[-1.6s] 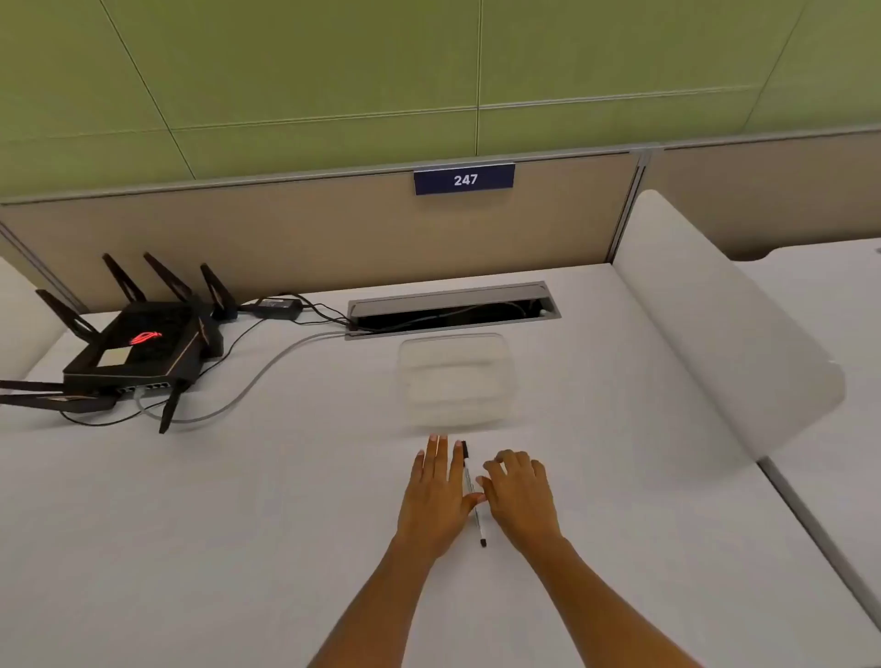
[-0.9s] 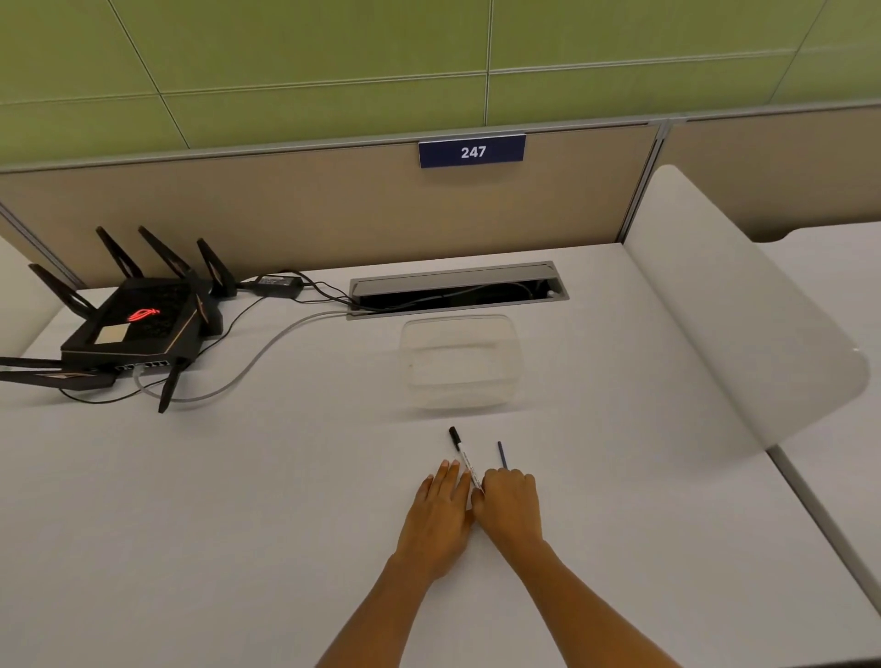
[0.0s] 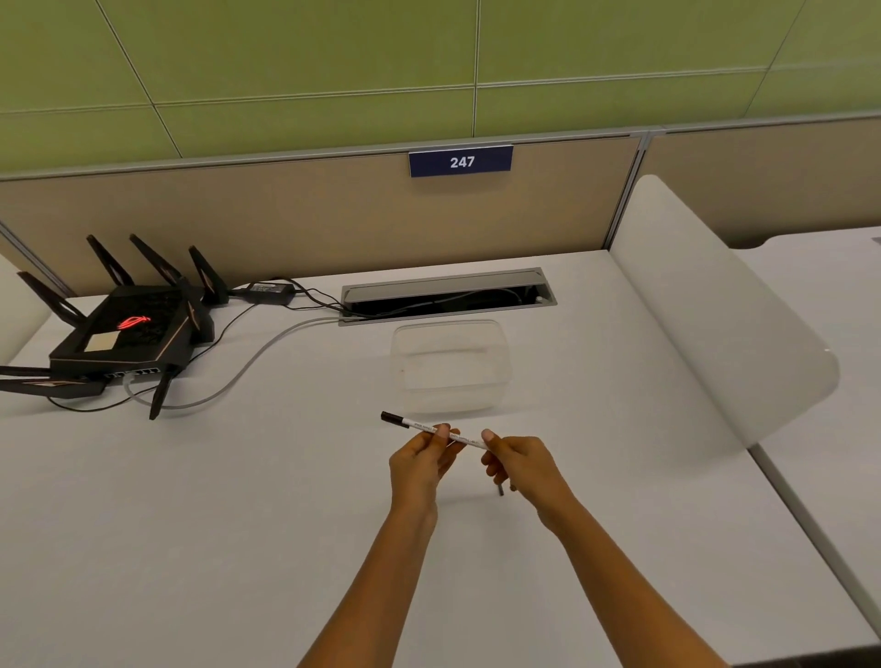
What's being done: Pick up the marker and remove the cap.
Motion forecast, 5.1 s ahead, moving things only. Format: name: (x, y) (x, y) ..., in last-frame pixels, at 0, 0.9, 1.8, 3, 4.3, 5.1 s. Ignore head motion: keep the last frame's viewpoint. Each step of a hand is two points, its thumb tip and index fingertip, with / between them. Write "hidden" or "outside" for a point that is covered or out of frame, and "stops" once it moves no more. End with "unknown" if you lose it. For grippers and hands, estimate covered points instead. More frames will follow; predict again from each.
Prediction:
white marker with black tip: (438, 432) (435, 413) (434, 409) (430, 408) (367, 417) (377, 430)
black marker end cap: hidden hidden (491, 412) (489, 412) (535, 391) (548, 459)
left hand: (445, 430)/(450, 431) (440, 410)/(444, 409) (440, 405)/(444, 405) (437, 404)/(441, 403) (370, 410)/(375, 414) (390, 425)/(394, 425)
right hand: (486, 430)/(482, 466) (494, 412)/(488, 415) (497, 400)/(487, 417) (492, 400)/(483, 417) (561, 397)/(553, 404) (563, 470)/(558, 464)

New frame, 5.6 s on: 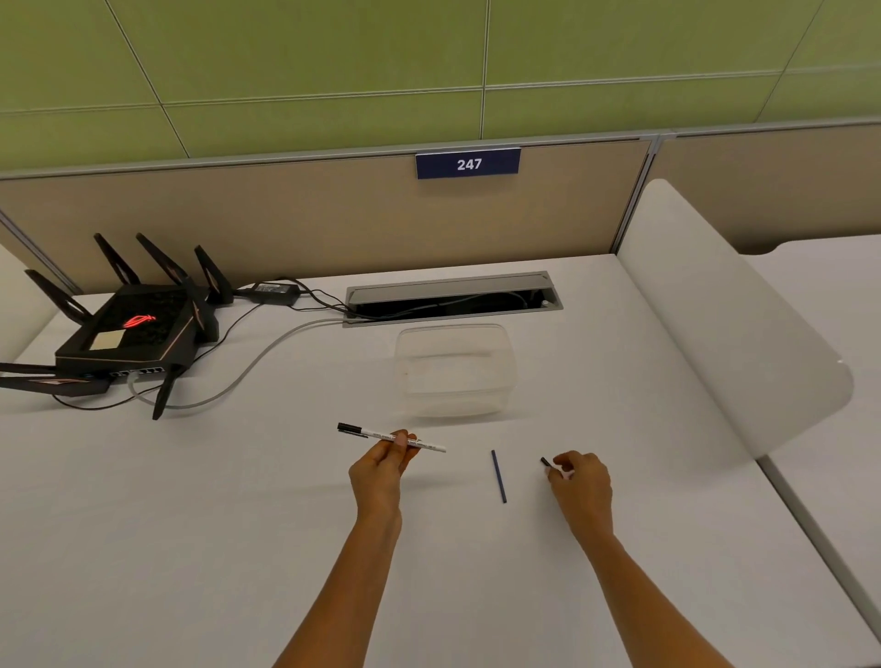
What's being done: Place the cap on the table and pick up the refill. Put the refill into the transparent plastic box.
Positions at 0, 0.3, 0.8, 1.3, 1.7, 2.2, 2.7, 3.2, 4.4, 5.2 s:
white marker with black tip: (391, 438) (424, 448) (437, 453) (458, 449) (466, 419) (466, 389) (436, 427) (399, 456) (374, 449) (372, 437)
blue refill: hidden hidden hidden hidden (423, 462) (429, 449) (429, 449) (429, 449) (422, 439) (417, 376)
left hand: (405, 438)/(409, 435) (435, 453)/(437, 446) (438, 464)/(433, 451) (428, 507)/(396, 471) (428, 510)/(396, 477) (426, 508)/(395, 474) (419, 467)/(411, 453) (407, 453)/(409, 457) (378, 445)/(379, 447) (374, 432)/(379, 432)
right hand: (552, 471)/(555, 464) (454, 465)/(457, 456) (441, 470)/(441, 471) (446, 465)/(451, 459) (449, 451)/(454, 445) (451, 429)/(455, 427) (439, 467)/(450, 474) (430, 478)/(443, 475) (434, 451)/(442, 457) (423, 376)/(427, 374)

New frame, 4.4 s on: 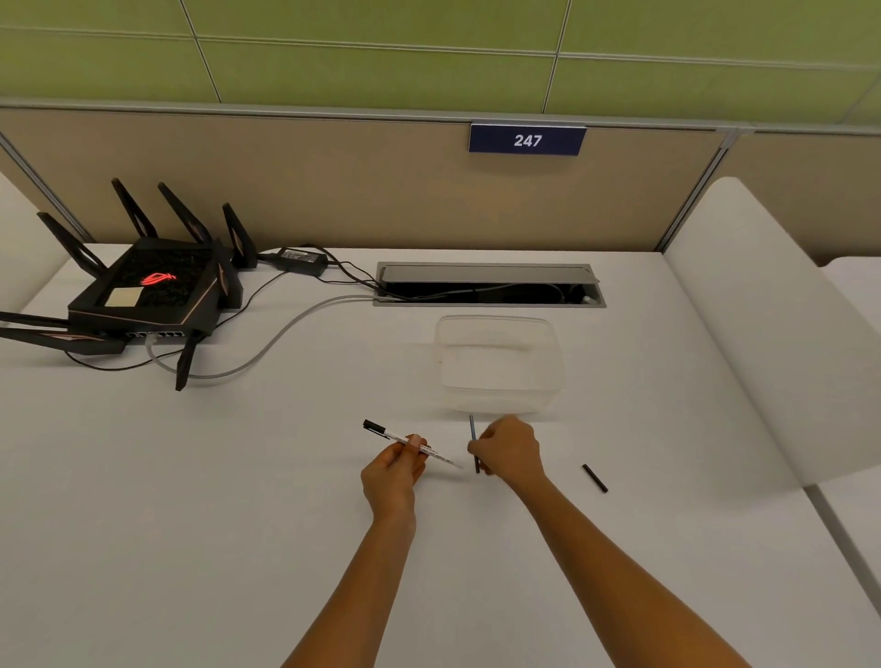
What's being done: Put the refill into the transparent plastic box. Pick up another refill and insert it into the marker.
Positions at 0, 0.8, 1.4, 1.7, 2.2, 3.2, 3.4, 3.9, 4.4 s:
white marker with black tip: (412, 443) (410, 430) (411, 431) (422, 429) (443, 443) (455, 454) (458, 453) (462, 453) (467, 458)
blue refill: (532, 470) (532, 470) (532, 470) (532, 470) (539, 477) (549, 482) stops
blue refill: (475, 443) (458, 368) (457, 377) stops
left hand: (417, 440)/(417, 441) (413, 425)/(416, 425) (415, 427)/(418, 427) (426, 427)/(429, 426) (447, 440)/(451, 440) (457, 449)/(462, 453) (458, 448)/(465, 453) (461, 447)/(468, 452) (464, 453)/(469, 455)
right hand: (475, 452)/(482, 458) (461, 368)/(468, 367) (461, 361)/(468, 363) (491, 342)/(499, 351) (540, 475)/(549, 483) (545, 497)/(545, 493) (544, 496)/(544, 492) (549, 495)/(543, 491) (549, 480)/(541, 474)

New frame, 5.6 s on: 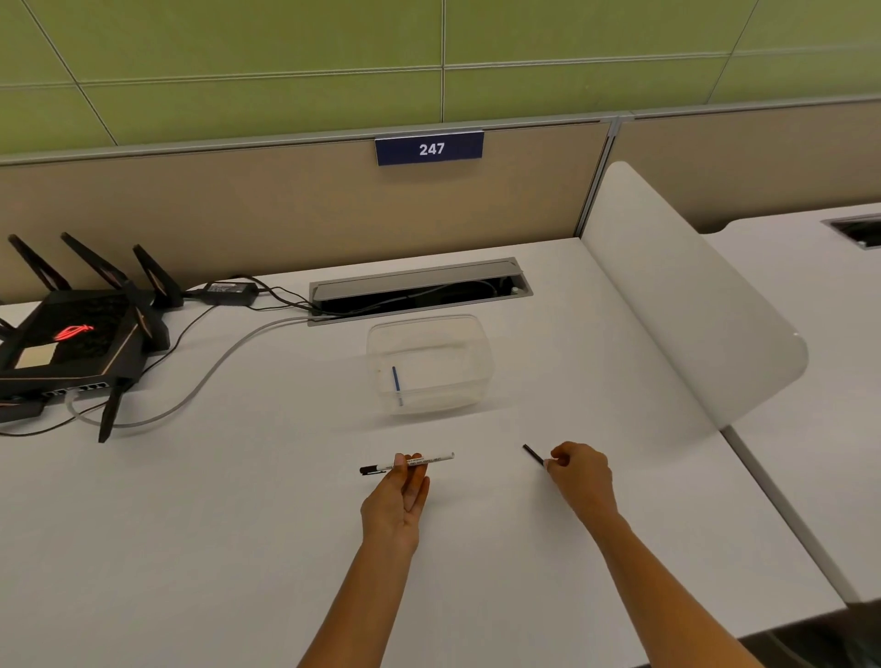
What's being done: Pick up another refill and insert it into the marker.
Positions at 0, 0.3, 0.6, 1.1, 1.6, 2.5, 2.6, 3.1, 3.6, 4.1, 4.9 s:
black marker end cap: (535, 456) (533, 455) (486, 446) (465, 451) (467, 452) (472, 454) (474, 455) (472, 457) (475, 454) (478, 454) (483, 449)
right hand: (552, 463)/(553, 458) (547, 465)/(541, 463) (497, 460)/(488, 450) (480, 459)/(472, 450) (482, 459)/(472, 450) (477, 450)/(473, 460) (478, 446)/(475, 461) (477, 452)/(472, 457) (482, 453)/(479, 453) (485, 444)/(479, 458) (495, 446)/(489, 449)

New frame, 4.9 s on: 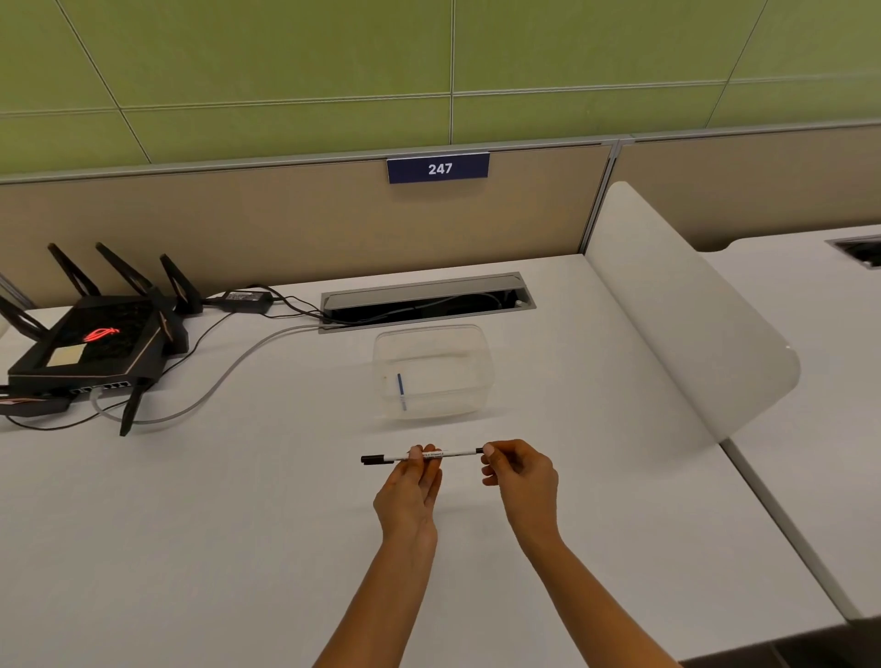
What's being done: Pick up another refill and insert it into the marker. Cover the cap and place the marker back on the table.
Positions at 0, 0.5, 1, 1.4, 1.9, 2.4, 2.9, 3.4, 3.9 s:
white marker with black tip: (421, 456) (417, 463) (416, 454) (434, 468) (456, 478) (456, 488) stops
black marker end cap: (480, 450) (472, 446) (473, 476) (473, 499) (473, 527) (470, 537) stops
left hand: (418, 452)/(425, 452) (416, 460)/(422, 460) (417, 451)/(422, 451) (444, 468)/(449, 472) (453, 486)/(457, 478) (451, 501)/(461, 498) (448, 505)/(463, 507) (448, 505)/(460, 504) (448, 498)/(451, 493)
right hand: (492, 448)/(486, 450) (482, 439)/(475, 441) (476, 462)/(473, 467) (460, 492)/(460, 495) (464, 489)/(460, 495) (461, 500)/(460, 506) (458, 502)/(459, 512) (458, 502)/(460, 511) (458, 494)/(466, 489)

